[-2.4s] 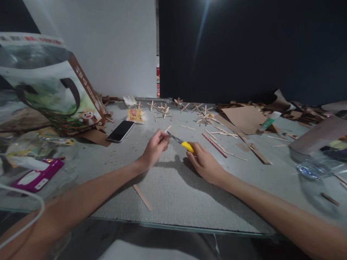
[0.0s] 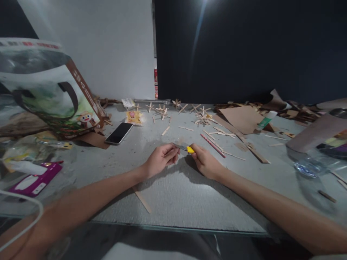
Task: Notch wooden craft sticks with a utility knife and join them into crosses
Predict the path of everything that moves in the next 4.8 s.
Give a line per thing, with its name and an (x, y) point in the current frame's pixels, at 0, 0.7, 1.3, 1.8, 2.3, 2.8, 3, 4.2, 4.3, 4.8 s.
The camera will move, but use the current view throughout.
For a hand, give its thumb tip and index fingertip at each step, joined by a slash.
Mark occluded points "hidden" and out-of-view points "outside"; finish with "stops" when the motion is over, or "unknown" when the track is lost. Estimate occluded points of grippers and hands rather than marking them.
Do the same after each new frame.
yellow and black utility knife: (190, 150) (191, 151) (196, 140) (197, 143) (191, 142) (191, 146) (191, 147) (189, 149) stops
short wooden craft stick: (177, 145) (178, 146) (163, 126) (167, 128) (166, 130) (166, 130) (166, 131) (174, 141) stops
left hand: (182, 148)/(177, 156) (182, 151)/(178, 156) (167, 133)/(167, 139) (170, 135)/(169, 141) (169, 136)/(168, 141) (169, 136)/(167, 142) (170, 137)/(168, 143) (176, 143)/(174, 151) stops
right hand: (189, 152)/(190, 157) (190, 153)/(192, 158) (195, 142)/(193, 144) (194, 146)/(192, 142) (190, 144)/(186, 149) (189, 149)/(186, 151) (188, 152)/(184, 152) (191, 151)/(180, 142) stops

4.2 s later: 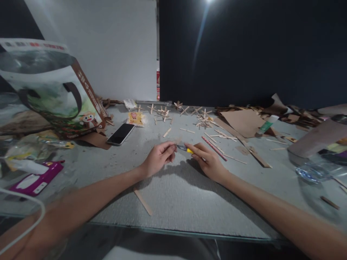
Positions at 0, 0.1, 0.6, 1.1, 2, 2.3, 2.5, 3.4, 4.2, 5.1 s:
left hand: (178, 145)/(176, 153) (180, 147)/(176, 155) (179, 147)/(175, 155) (180, 147)/(176, 155) (180, 150)/(177, 157) (180, 150)/(176, 157) (179, 149)/(176, 157) (179, 150)/(176, 158) (178, 148)/(176, 156) (182, 152)/(176, 162)

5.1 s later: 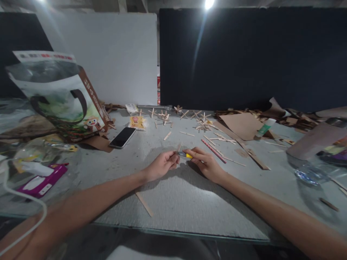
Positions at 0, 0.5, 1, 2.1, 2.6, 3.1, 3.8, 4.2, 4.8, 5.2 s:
short wooden craft stick: (178, 149) (178, 149) (178, 151) (178, 151) (177, 148) (174, 146) (171, 149) (172, 148) (173, 146) (173, 145)
left hand: (182, 154)/(177, 164) (181, 154)/(177, 164) (181, 156)/(175, 165) (183, 158)/(177, 164) (178, 149)/(172, 163) (175, 146)/(170, 162) (172, 146)/(169, 165) (173, 146)/(170, 164) (173, 144)/(170, 161) (174, 145)/(171, 160)

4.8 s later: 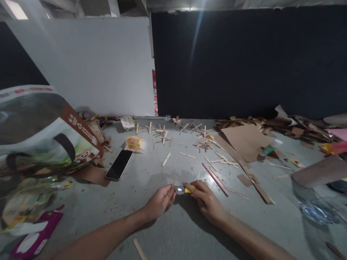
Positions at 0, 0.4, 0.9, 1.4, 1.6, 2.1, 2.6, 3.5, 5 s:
left hand: (175, 186)/(172, 198) (177, 188)/(173, 198) (179, 191)/(175, 201) (182, 193)/(176, 201) (178, 191)/(175, 200) (180, 193)/(174, 202) (181, 195)/(174, 202) (178, 192)/(175, 201) (182, 195)/(176, 203)

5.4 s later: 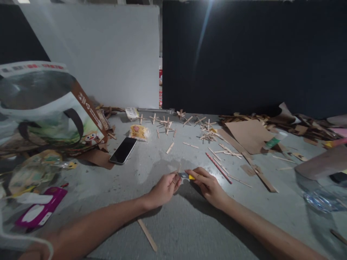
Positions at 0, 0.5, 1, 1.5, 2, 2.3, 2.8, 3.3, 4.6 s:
yellow and black utility knife: (192, 178) (191, 177) (195, 170) (193, 176) stops
left hand: (181, 174)/(177, 186) (181, 174)/(180, 184) (180, 172)/(179, 184) (181, 173)/(181, 184) (180, 172)/(183, 181) (178, 169)/(181, 180) (179, 170)/(180, 181) (179, 169)/(177, 180) (184, 175)/(179, 186)
right hand: (195, 178)/(182, 171) (195, 178)/(183, 169) (197, 174)/(189, 165) (196, 178)/(186, 170) (197, 179)/(187, 171) (199, 179)/(187, 171) (199, 180)/(187, 171) (197, 179)/(187, 169) (195, 177)/(184, 171)

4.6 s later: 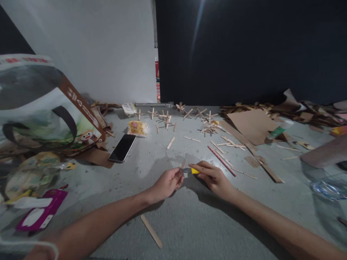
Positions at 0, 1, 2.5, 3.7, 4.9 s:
left hand: (186, 171)/(181, 181) (187, 175)/(179, 185) (186, 177)/(179, 186) (187, 178)/(180, 185) (175, 164)/(175, 164)

